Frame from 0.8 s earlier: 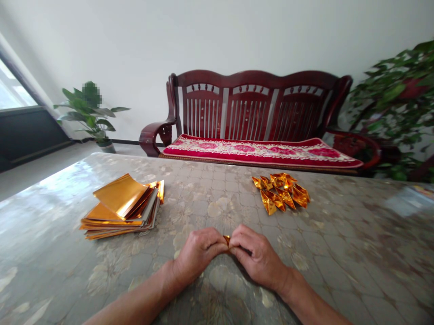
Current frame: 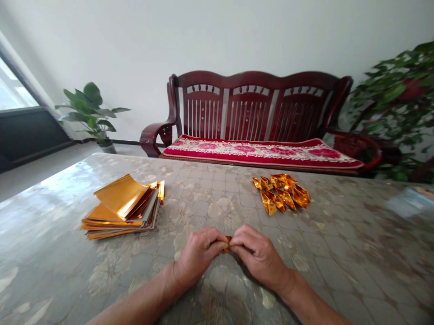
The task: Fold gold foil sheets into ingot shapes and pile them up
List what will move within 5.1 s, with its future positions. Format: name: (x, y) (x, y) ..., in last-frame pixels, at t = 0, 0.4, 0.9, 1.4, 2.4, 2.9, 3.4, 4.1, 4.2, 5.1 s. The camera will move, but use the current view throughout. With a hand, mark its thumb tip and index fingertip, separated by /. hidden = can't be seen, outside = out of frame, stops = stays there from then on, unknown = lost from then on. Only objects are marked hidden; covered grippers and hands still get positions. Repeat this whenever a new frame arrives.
left hand: (223, 243)/(227, 249) (224, 239)/(229, 242) (224, 238)/(229, 243) (223, 239)/(228, 248) (223, 240)/(232, 242) (214, 236)/(221, 236) (217, 241)/(223, 242) (222, 248)/(225, 253) (221, 248)/(225, 254) (216, 243)/(225, 251)
right hand: (233, 246)/(230, 251) (236, 242)/(227, 242) (237, 240)/(227, 240) (237, 240)/(227, 242) (238, 240)/(227, 234) (243, 238)/(229, 230) (240, 243)/(233, 242) (239, 244)/(233, 245) (238, 246)/(233, 248) (235, 251)/(228, 253)

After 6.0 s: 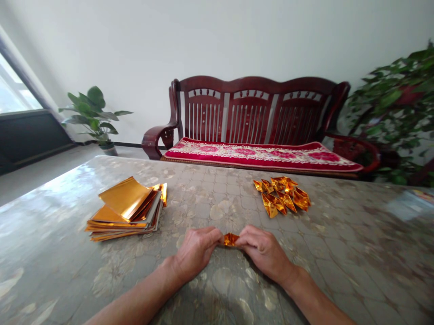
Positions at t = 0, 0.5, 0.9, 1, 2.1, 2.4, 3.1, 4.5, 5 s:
folded gold foil ingot: (230, 240) (231, 239) (230, 240) (230, 240) (229, 238) (230, 233) (230, 231) (233, 234) (233, 236)
left hand: (217, 239)/(222, 247) (221, 237)/(228, 242) (225, 240)/(229, 245) (225, 241)/(229, 245) (223, 242)/(226, 248) (217, 232)/(221, 236) stops
right hand: (239, 241)/(235, 248) (235, 242)/(230, 245) (234, 243)/(229, 246) (234, 243)/(229, 246) (234, 243)/(229, 246) (240, 240)/(233, 236) (244, 237)/(234, 227) (248, 238)/(238, 225) (250, 240)/(238, 230)

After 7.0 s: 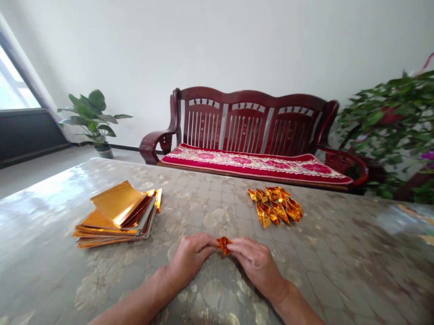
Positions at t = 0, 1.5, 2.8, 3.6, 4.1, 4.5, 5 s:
right hand: (233, 249)/(226, 249) (230, 248)/(222, 248) (229, 247)/(221, 244) (231, 243)/(224, 238) stops

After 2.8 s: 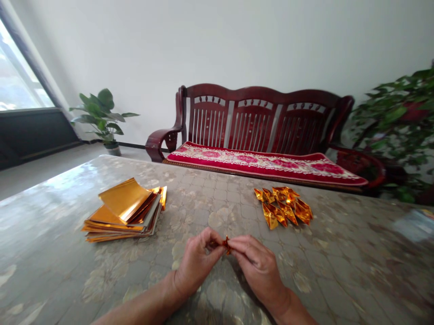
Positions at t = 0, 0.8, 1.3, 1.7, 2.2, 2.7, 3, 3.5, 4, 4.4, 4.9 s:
folded gold foil ingot: (227, 246) (229, 243) (228, 241) (227, 242) (227, 242) (228, 242) (228, 242) (228, 245) (231, 256) (231, 259) (226, 243)
left hand: (221, 246)/(221, 249) (225, 249)/(226, 250) (227, 247)/(231, 249) (226, 248)/(232, 252) (222, 248)/(229, 254) (221, 241)/(223, 244) (222, 241)/(227, 240) (222, 242)/(227, 243) (224, 247)/(230, 251) (223, 248)/(229, 253) (215, 237)/(221, 238)
right hand: (234, 248)/(226, 244) (236, 244)/(229, 238) (236, 244)/(228, 239) (234, 243)/(227, 238) (234, 245)/(226, 240) (237, 245)/(229, 239) (237, 246)/(228, 242) (241, 257)/(230, 241) (233, 246)/(229, 244) (232, 246)/(233, 253) (242, 241)/(235, 236)

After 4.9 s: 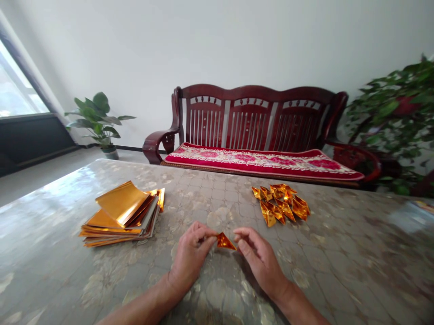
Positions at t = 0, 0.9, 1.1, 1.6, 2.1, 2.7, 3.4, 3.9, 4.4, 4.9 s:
folded gold foil ingot: (224, 242) (225, 244) (225, 245) (225, 243) (225, 243) (226, 241) (231, 228) (276, 210) (329, 206) (319, 211)
left hand: (214, 236)/(219, 238) (212, 244)/(223, 245) (217, 246)/(223, 250) (214, 243)/(217, 249) (215, 243)/(218, 248) (213, 240)/(219, 242) (204, 232)/(212, 221) (208, 233)/(215, 231) (211, 236)/(216, 239) (213, 238)/(217, 243)
right hand: (239, 240)/(233, 235) (236, 247)/(229, 247) (235, 248)/(229, 249) (236, 245)/(232, 248) (235, 247)/(231, 248) (242, 247)/(231, 238) (249, 239)/(240, 237) (288, 217)/(280, 211) (343, 219)/(334, 213) (334, 226)/(325, 219)

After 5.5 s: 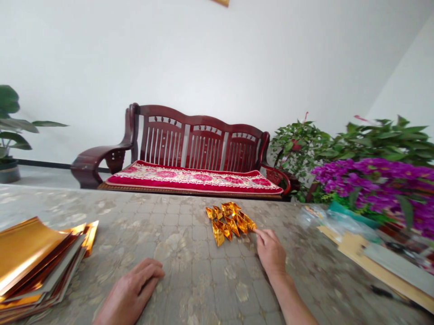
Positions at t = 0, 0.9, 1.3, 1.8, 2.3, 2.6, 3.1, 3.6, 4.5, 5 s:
right hand: (259, 235)/(254, 230) (259, 232)/(253, 227) (257, 231)/(252, 226) (257, 230)/(252, 225) (257, 229)/(252, 223) (255, 227)/(250, 222) (256, 227)/(252, 222) (255, 226)/(250, 221) (262, 228)/(259, 219) (266, 229)/(264, 221)

